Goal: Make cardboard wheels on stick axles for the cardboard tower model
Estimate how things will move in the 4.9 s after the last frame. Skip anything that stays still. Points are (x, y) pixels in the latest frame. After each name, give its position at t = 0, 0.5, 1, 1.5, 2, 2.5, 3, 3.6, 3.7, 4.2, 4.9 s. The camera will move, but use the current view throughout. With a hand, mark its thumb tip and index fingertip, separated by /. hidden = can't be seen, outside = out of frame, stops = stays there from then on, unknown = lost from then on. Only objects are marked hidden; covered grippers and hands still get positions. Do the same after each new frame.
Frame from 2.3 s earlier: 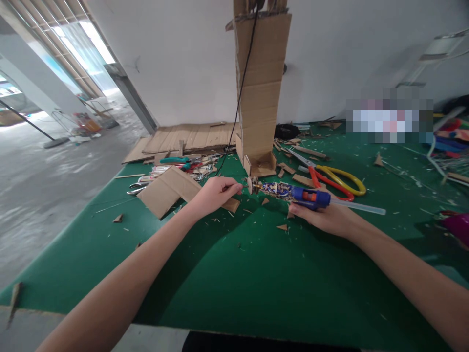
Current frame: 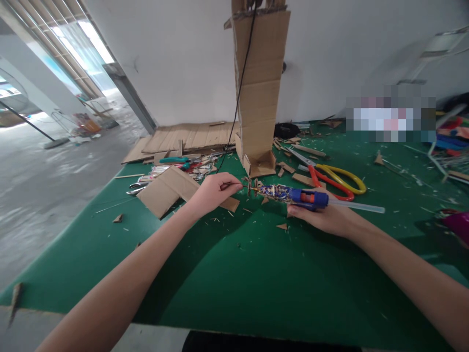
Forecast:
right hand: (285, 208)/(288, 212) (286, 204)/(292, 214) (289, 200)/(294, 207) (288, 200)/(296, 207) (287, 202)/(294, 210) (287, 202)/(295, 209) (286, 205)/(293, 211) (286, 204)/(295, 213) (286, 205)/(294, 213) (287, 203)/(294, 210) (287, 202)/(299, 211)

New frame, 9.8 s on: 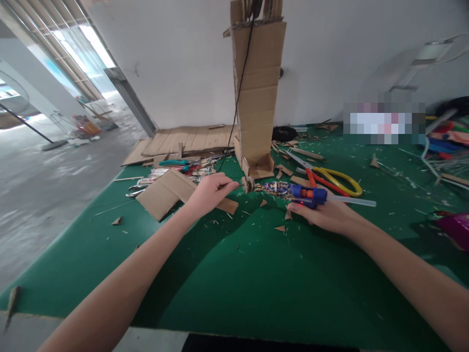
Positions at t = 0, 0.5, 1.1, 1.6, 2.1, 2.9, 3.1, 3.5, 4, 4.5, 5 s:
left hand: (238, 184)/(232, 195) (239, 186)/(233, 196) (239, 184)/(231, 196) (241, 189)/(243, 188) (240, 186)/(242, 187) (239, 185)/(240, 189) (239, 186)/(241, 190) stops

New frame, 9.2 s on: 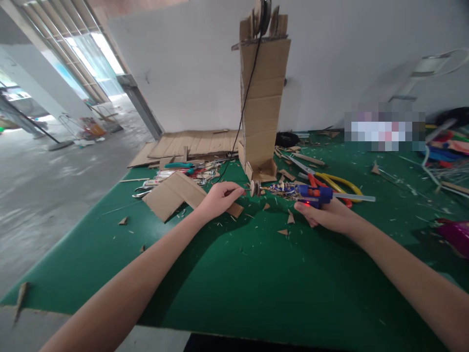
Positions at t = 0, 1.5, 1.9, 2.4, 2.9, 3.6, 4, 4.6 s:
right hand: (291, 206)/(305, 219) (289, 208)/(300, 213) (291, 203)/(292, 207) (291, 204)/(302, 215) (290, 206)/(298, 213) (289, 206)/(292, 207) (290, 208)/(298, 212) (290, 207)/(301, 215)

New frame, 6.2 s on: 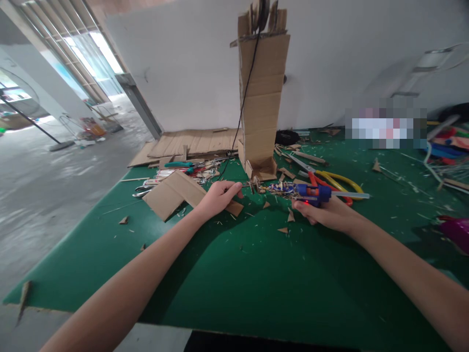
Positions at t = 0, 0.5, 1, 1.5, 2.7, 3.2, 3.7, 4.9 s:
blue hot glue gun: (301, 191) (302, 192) (301, 192) (300, 194) (297, 191) (297, 188) (301, 187) (372, 172)
cardboard wheel on stick axle: (254, 185) (254, 184) (253, 184) (252, 183) (251, 181) (241, 168) (248, 166) (246, 180)
left hand: (242, 183)/(240, 199) (241, 181)/(240, 199) (240, 180)/(240, 199) (237, 179)/(239, 200) (235, 176)/(235, 201) (228, 166)/(223, 187) (240, 180)/(244, 181) (234, 187)/(232, 187)
right hand: (291, 204)/(298, 211) (292, 204)/(297, 211) (292, 206)/(296, 212) (290, 206)/(299, 214) (288, 203)/(295, 209) (289, 200)/(293, 206) (296, 197)/(296, 191) (379, 176)/(398, 171)

